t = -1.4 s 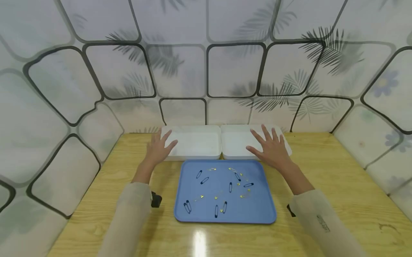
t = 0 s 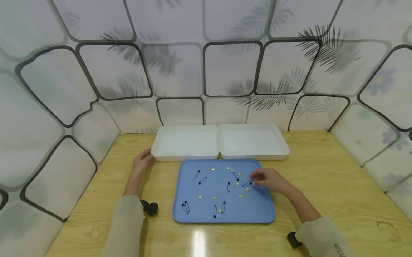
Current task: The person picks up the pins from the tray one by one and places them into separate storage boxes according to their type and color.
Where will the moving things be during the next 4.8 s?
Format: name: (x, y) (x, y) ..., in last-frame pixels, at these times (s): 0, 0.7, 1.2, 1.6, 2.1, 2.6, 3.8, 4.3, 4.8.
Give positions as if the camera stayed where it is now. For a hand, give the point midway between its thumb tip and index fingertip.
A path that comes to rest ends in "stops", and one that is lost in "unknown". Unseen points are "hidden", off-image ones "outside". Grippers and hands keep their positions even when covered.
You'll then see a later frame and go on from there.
black safety pin: (247, 184) (246, 184) (245, 184) (245, 185) (245, 185) (245, 183) (246, 182) (242, 170) (227, 152)
right hand: (251, 180) (248, 183) (249, 184) (248, 184) (247, 184) (247, 183) (247, 181) (243, 169) (228, 152)

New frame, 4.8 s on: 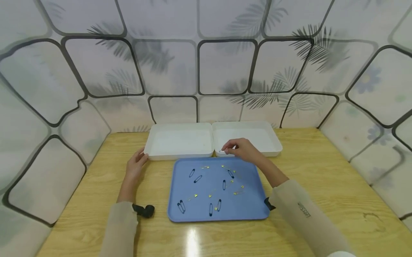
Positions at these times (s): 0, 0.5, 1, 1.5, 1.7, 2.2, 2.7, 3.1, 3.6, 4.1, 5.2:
black safety pin: (223, 151) (211, 142) (203, 137) (193, 135) (189, 136) (189, 146) (191, 150) stops
right hand: (224, 150) (213, 141) (203, 136) (194, 134) (191, 135) (190, 145) (191, 148) (192, 147) (195, 143) (209, 153) (231, 173)

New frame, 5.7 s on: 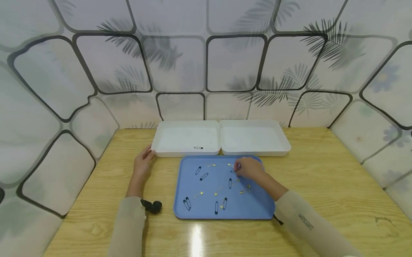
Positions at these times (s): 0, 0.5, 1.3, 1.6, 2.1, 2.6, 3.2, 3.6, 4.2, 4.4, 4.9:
black safety pin: (234, 172) (232, 172) (230, 171) (229, 170) (230, 170) (230, 171) (227, 159) (219, 146) (205, 132) (200, 134) (198, 142)
right hand: (236, 173) (234, 172) (231, 170) (231, 169) (231, 169) (232, 168) (228, 158) (221, 144) (207, 131) (202, 133) (200, 141)

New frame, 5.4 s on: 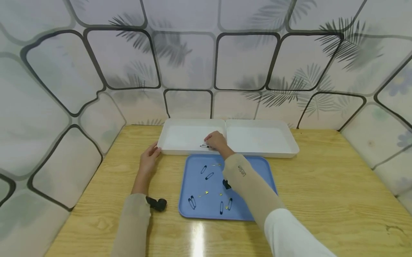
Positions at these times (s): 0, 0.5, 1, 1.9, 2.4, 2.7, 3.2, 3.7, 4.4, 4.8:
right hand: (206, 142) (203, 137) (202, 149) (209, 165) (208, 167) stops

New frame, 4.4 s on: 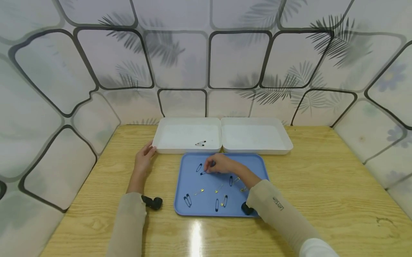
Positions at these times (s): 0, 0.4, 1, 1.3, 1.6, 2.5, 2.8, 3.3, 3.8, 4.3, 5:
black safety pin: (204, 173) (205, 173) (203, 168) (202, 159) (202, 148) (197, 132) (197, 134) (197, 137) stops
right hand: (206, 171) (205, 172) (203, 168) (204, 159) (204, 147) (199, 133) (199, 134) (200, 137) (201, 139) (201, 134) (209, 144)

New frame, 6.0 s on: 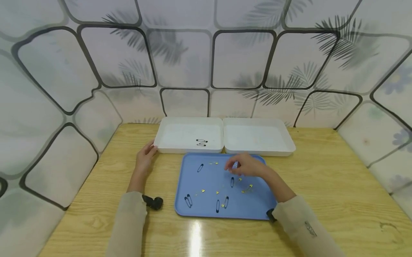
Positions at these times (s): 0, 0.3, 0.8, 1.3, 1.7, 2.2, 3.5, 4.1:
black safety pin: (232, 182) (232, 182) (232, 182) (227, 174) (228, 174) (227, 172) (223, 166) (219, 154)
right hand: (228, 171) (231, 178) (231, 180) (229, 174) (229, 173) (228, 172) (225, 165) (220, 154)

